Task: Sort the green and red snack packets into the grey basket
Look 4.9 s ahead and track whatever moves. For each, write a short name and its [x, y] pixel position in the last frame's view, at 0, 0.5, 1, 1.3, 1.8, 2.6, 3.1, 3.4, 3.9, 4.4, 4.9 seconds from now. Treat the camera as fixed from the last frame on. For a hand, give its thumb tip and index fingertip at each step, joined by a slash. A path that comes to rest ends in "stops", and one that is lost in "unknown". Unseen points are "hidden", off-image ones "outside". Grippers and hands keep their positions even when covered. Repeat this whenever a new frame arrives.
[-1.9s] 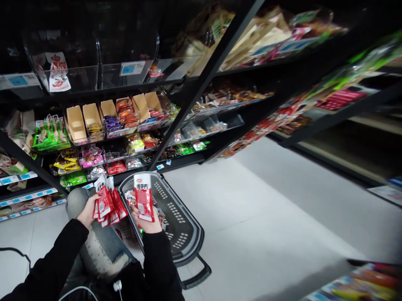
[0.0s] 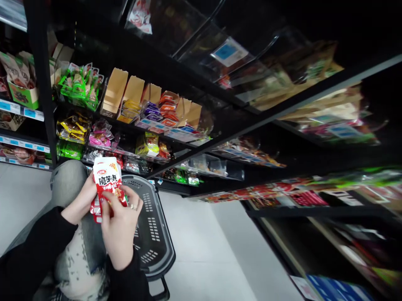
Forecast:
bunch of red snack packets: [97, 203] [107, 190] [111, 195] [105, 203] [109, 194] [99, 209] [108, 194] [108, 195] [105, 206] [100, 205] [100, 204]
red and white snack packet: [110, 186] [145, 217] hidden hidden hidden hidden hidden hidden hidden hidden hidden
red and white snack packet: hidden hidden hidden [109, 188] [140, 190] [114, 193] [158, 196] [136, 211] hidden hidden hidden
red and white snack packet: hidden hidden hidden hidden hidden hidden hidden hidden [109, 190] [113, 188] [118, 188]
left hand: [111, 180]/[107, 172] [113, 180]/[108, 172] [116, 189]/[111, 173] [113, 184]/[108, 172] [111, 181]/[106, 171] [111, 185]/[108, 171] [110, 179]/[107, 174] stops
right hand: [105, 201]/[106, 192] [147, 219]/[149, 221] [146, 192]/[141, 193] [110, 191]/[121, 186] [139, 195]/[139, 188] [115, 195]/[120, 196] [157, 199]/[156, 198] [139, 204]/[141, 210] [113, 190]/[121, 189] [117, 187]/[123, 191] [122, 187]/[128, 189]

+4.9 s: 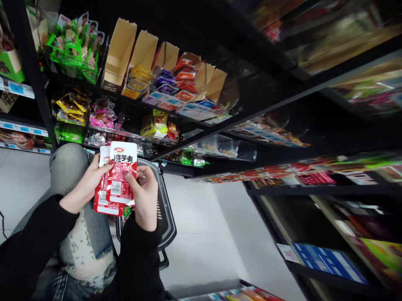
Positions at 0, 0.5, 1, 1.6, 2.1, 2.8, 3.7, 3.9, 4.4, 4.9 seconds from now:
bunch of red snack packets: [103, 191] [98, 193] [101, 194] [110, 179] [111, 178] [108, 182] [103, 189] [102, 192] [111, 174] [114, 177]
red and white snack packet: [122, 173] [112, 164] [118, 179] [152, 199] hidden hidden hidden hidden hidden hidden
red and white snack packet: hidden hidden hidden hidden hidden [128, 176] [121, 182] [120, 181] [152, 191] hidden
right hand: [127, 172]/[133, 174] [111, 179]/[108, 179] [116, 181]/[125, 174] [156, 198]/[158, 201] unknown

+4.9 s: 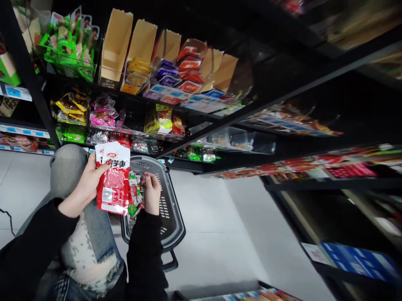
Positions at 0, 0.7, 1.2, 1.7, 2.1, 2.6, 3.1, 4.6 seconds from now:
bunch of red snack packets: [113, 178] [112, 177] [104, 188] [102, 186] [102, 185] [112, 178] stops
red and white snack packet: hidden [162, 188] [120, 176] [122, 182] [122, 181] [162, 185] hidden hidden

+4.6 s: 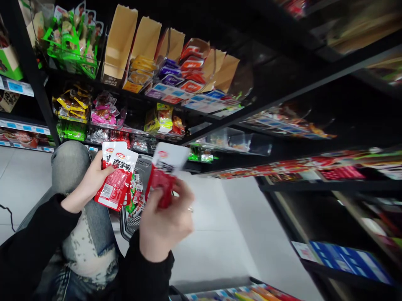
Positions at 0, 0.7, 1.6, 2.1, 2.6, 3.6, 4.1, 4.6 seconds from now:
bunch of red snack packets: [116, 176] [106, 181] [114, 173] [108, 162] [109, 162] [106, 189] [115, 175] [118, 176]
red and white snack packet: [165, 174] [127, 182] [134, 177] hidden hidden hidden hidden hidden
red and white snack packet: hidden hidden hidden [120, 175] [121, 175] [122, 176] [156, 193] hidden
right hand: [157, 186]/[165, 175] [133, 179]/[134, 181] [149, 176]/[148, 179] [122, 174]/[128, 177] [125, 173]/[130, 177] [126, 177]/[131, 171] [158, 190]/[160, 194] [145, 173]/[141, 177]

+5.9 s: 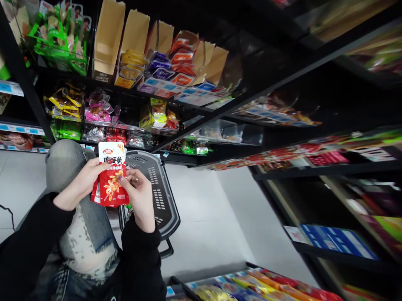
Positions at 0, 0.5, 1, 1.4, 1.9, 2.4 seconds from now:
bunch of red snack packets: [97, 191] [110, 168] [85, 171] [80, 169] [88, 171] [105, 175]
left hand: [114, 165]/[115, 162] [111, 166]/[100, 138] [100, 151]/[103, 158] [68, 139]/[99, 147] [79, 141]/[105, 139] [109, 157]/[98, 147]

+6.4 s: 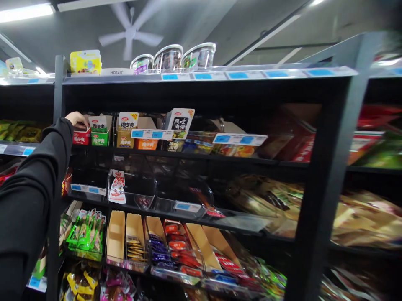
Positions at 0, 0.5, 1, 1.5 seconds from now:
red and white snack packet: hidden [77, 100] [109, 291] outside

